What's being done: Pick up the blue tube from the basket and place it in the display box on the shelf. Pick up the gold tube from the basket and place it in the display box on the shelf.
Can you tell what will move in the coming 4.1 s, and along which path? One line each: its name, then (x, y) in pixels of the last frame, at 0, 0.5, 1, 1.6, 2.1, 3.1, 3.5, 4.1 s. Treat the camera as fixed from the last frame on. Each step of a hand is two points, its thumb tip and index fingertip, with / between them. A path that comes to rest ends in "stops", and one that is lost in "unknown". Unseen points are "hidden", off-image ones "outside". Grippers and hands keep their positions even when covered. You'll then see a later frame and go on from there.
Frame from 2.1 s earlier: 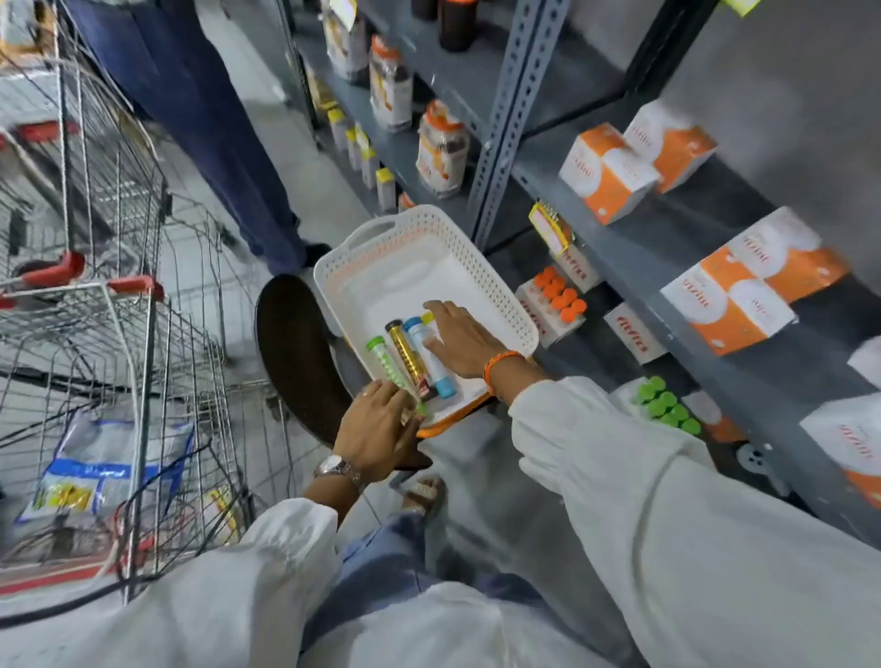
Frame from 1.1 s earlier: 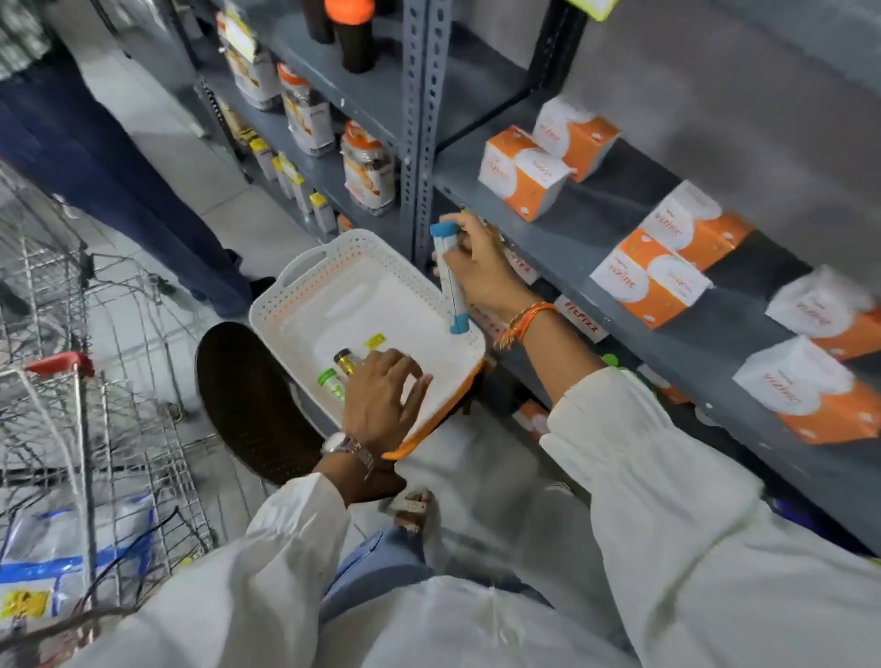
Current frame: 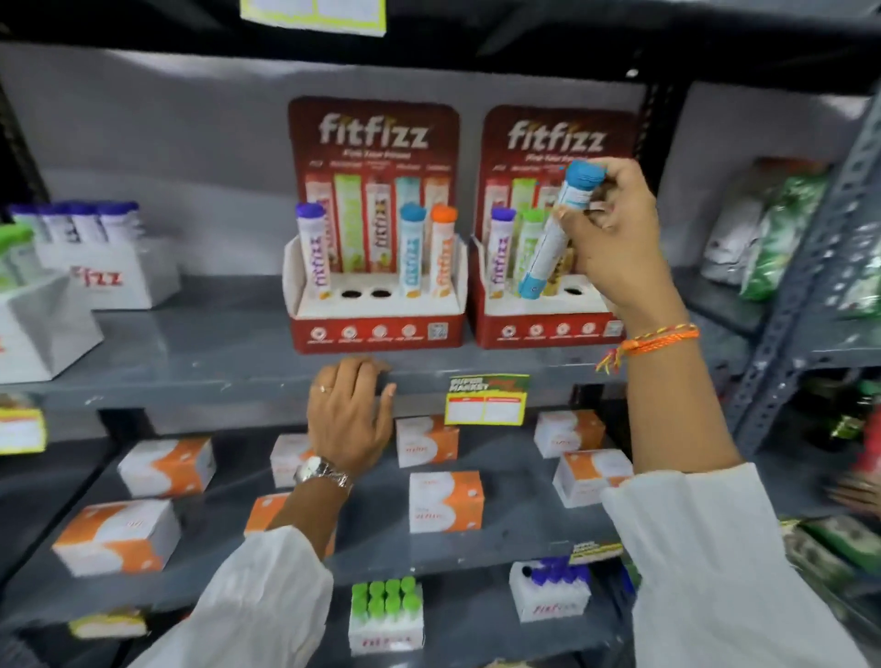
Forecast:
blue tube: (557, 230) (585, 239) (588, 244) (589, 246) (589, 246) (581, 255) stops
left hand: (386, 378)/(377, 373) (386, 386)/(372, 369) (382, 385)/(368, 368) (382, 386)/(367, 367) (382, 387)/(368, 368) (382, 388)/(371, 369) (340, 387)/(334, 373) outside
right hand: (563, 209)/(581, 174) (589, 227)/(597, 194) (588, 214)/(594, 189) (580, 207)/(587, 199) (619, 211)/(591, 204) (590, 232)/(583, 186) (480, 222)/(479, 184) outside

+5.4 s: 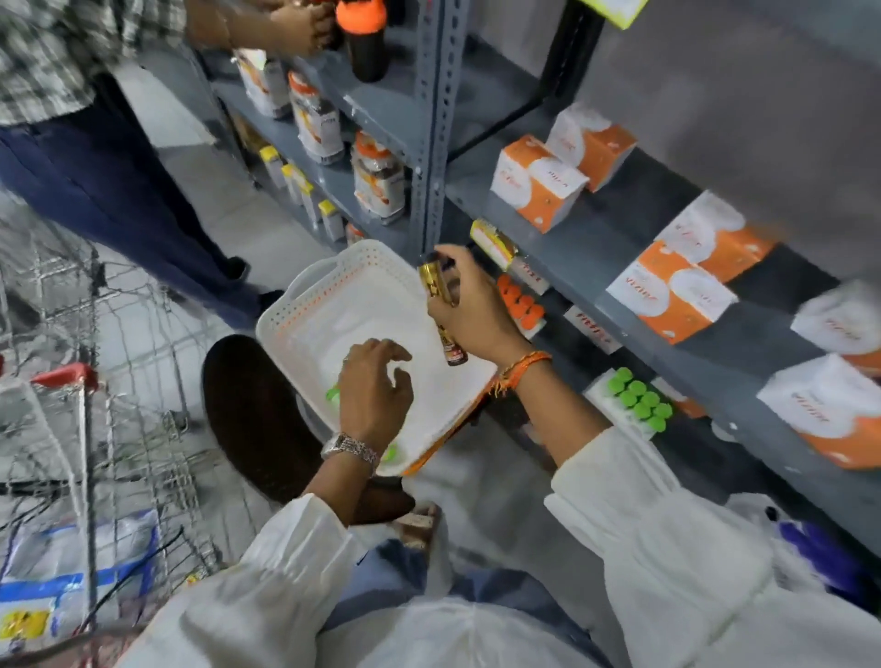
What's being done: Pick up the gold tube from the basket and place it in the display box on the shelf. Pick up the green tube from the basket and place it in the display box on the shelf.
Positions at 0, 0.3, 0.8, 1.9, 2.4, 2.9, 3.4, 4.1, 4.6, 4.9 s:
gold tube: (443, 310) (708, 160) hidden outside outside outside outside outside stops
green tube: (339, 401) (339, 401) (339, 401) (339, 401) (339, 401) (339, 401) (339, 401) (339, 401) (339, 401) (344, 424)
left hand: (396, 375)/(406, 359) (569, 233)/(587, 217) outside outside outside outside outside (522, 284)/(513, 236) (394, 484)/(385, 472) (388, 479)/(380, 482)
right hand: (433, 304)/(434, 256) (703, 147)/(773, 38) unknown

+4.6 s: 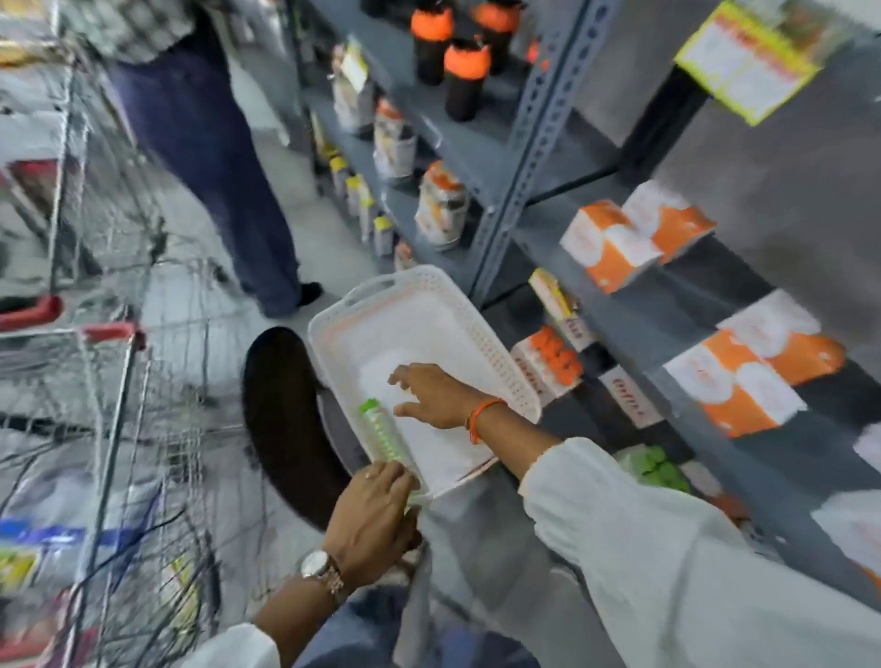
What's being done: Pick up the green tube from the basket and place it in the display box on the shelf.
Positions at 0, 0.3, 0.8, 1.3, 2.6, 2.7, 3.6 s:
green tube: (387, 441) (392, 445) (403, 450) (442, 382) hidden outside outside
left hand: (418, 516)/(412, 500) (414, 509)/(405, 510) (416, 516)/(414, 511) (450, 518)/(438, 508) outside outside outside
right hand: (398, 412)/(399, 382) (367, 409)/(365, 391) (382, 412)/(384, 402) (443, 359)/(468, 364) unknown

